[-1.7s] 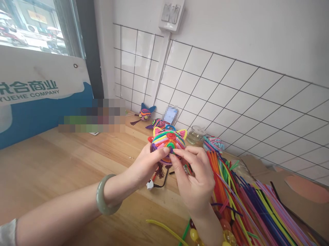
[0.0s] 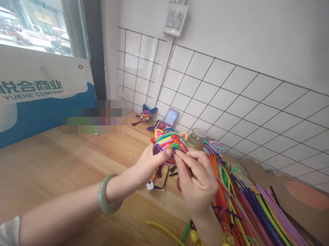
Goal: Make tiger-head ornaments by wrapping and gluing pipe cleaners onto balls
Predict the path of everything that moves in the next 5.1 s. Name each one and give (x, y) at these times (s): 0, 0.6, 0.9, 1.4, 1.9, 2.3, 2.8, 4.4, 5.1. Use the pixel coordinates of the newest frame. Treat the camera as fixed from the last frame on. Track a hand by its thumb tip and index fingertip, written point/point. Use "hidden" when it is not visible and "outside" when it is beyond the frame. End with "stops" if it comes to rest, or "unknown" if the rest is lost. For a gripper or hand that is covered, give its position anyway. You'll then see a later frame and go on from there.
left hand: (174, 149)/(178, 146) (173, 150)/(176, 148) (176, 152)/(177, 145) (180, 151)/(178, 143) (181, 155)/(179, 143) (184, 157)/(181, 142) (181, 158)/(180, 143) unknown
right hand: (180, 158)/(174, 152) (181, 158)/(175, 154) (181, 160)/(177, 156) (181, 160)/(178, 156) (182, 162)/(179, 159) (182, 162)/(180, 161) (181, 164)/(180, 163) (180, 155)/(176, 149) (177, 158)/(173, 150)

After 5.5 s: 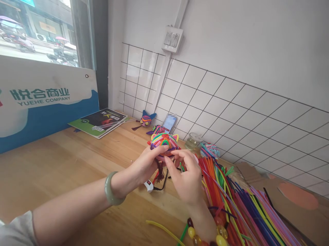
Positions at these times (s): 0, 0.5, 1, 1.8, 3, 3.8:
multicolored pipe-cleaner tiger-head ornament: (164, 144) (161, 144) (152, 134) (164, 141) (170, 150) (170, 151)
left hand: (170, 146)/(173, 147) (167, 143)/(169, 144) (157, 132)/(159, 131) (172, 146)/(175, 142) (182, 165)/(182, 157) (181, 164)/(181, 152)
right hand: (169, 157)/(171, 155) (175, 155)/(173, 159) (269, 156)/(264, 176) (176, 164)/(173, 161) (179, 160)/(182, 155) (183, 157)/(183, 156)

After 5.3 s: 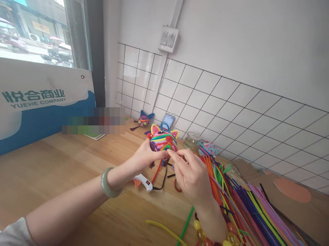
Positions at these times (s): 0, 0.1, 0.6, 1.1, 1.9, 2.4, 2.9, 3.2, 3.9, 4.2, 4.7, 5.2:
left hand: (173, 153)/(172, 147) (173, 153)/(171, 145) (173, 156)/(172, 144) (174, 157)/(172, 147) (171, 150)/(172, 142) (176, 153)/(174, 141) (177, 153)/(172, 142) (175, 156)/(170, 140) (166, 154)/(168, 136) (165, 157)/(167, 138) (164, 156)/(166, 139) (164, 156)/(167, 143)
right hand: (177, 159)/(168, 150) (177, 159)/(168, 150) (177, 160)/(168, 153) (176, 159)/(168, 147) (175, 160)/(164, 146) (174, 162)/(166, 144) (174, 162)/(169, 145) (174, 162)/(169, 147) (169, 163)/(165, 147) (173, 163)/(179, 148) (168, 161)/(163, 147) (169, 164)/(167, 147)

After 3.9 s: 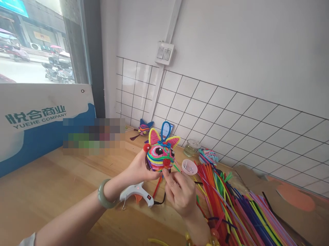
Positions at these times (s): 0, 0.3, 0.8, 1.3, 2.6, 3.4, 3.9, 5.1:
multicolored pipe-cleaner tiger-head ornament: (160, 156) (161, 157) (161, 157) (160, 158) (160, 161) (161, 161) (164, 161) (182, 152)
left hand: (166, 172)/(167, 153) (165, 175)/(167, 155) (164, 174)/(165, 156) (164, 174)/(166, 160) (162, 176)/(165, 158) (164, 178)/(166, 163) (166, 180)/(166, 157) (155, 147)/(152, 143)
right hand: (169, 181)/(165, 168) (173, 181)/(178, 170) (168, 179)/(163, 168) (169, 183)/(166, 169) (171, 172)/(180, 154) (170, 173)/(168, 155) (168, 172)/(168, 155) (192, 155)/(182, 159)

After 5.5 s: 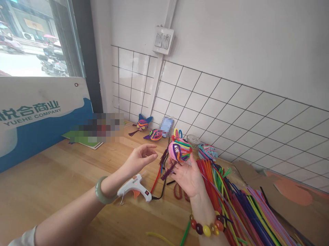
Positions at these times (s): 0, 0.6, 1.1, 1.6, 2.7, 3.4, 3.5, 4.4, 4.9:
multicolored pipe-cleaner tiger-head ornament: (180, 150) (172, 152) (166, 152) (164, 152) (157, 145) (160, 147) stops
left hand: (160, 155)/(158, 148) (161, 160)/(158, 146) (162, 158)/(157, 142) (164, 159)/(160, 146) (147, 144)/(160, 147) (152, 148)/(161, 148) (153, 149)/(160, 146) (156, 151)/(159, 143) (154, 148)/(161, 149)
right hand: (189, 152)/(179, 157) (181, 154)/(171, 157) (176, 156)/(165, 157) (171, 158)/(163, 157) (173, 163)/(178, 150) (167, 169)/(167, 154) (166, 170)/(167, 154) stops

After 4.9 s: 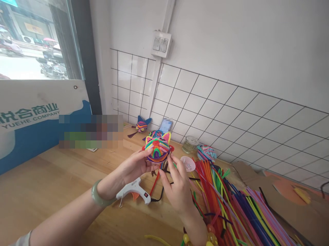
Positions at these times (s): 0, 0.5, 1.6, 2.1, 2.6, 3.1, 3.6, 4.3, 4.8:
multicolored pipe-cleaner tiger-head ornament: (157, 149) (156, 148) (154, 149) (151, 146) (148, 141) (148, 142) (148, 141) (149, 145) (151, 152)
green pipe cleaner: (194, 198) (194, 198) (194, 198) (194, 198) (194, 198) (194, 198) (180, 181) (187, 182) hidden
left hand: (153, 150)/(160, 150) (152, 147)/(160, 151) (152, 149)/(158, 150) (150, 146)/(155, 148) (146, 141)/(151, 143) (145, 141)/(151, 144) (145, 141)/(152, 145) (146, 142)/(153, 144) (153, 149)/(158, 147)
right hand: (163, 170)/(166, 154) (162, 171)/(161, 156) (160, 173)/(156, 158) (155, 176)/(151, 171) (182, 176)/(184, 172) (182, 179)/(185, 175) (177, 179)/(179, 176) (186, 167)/(184, 168) (169, 175)/(162, 168)

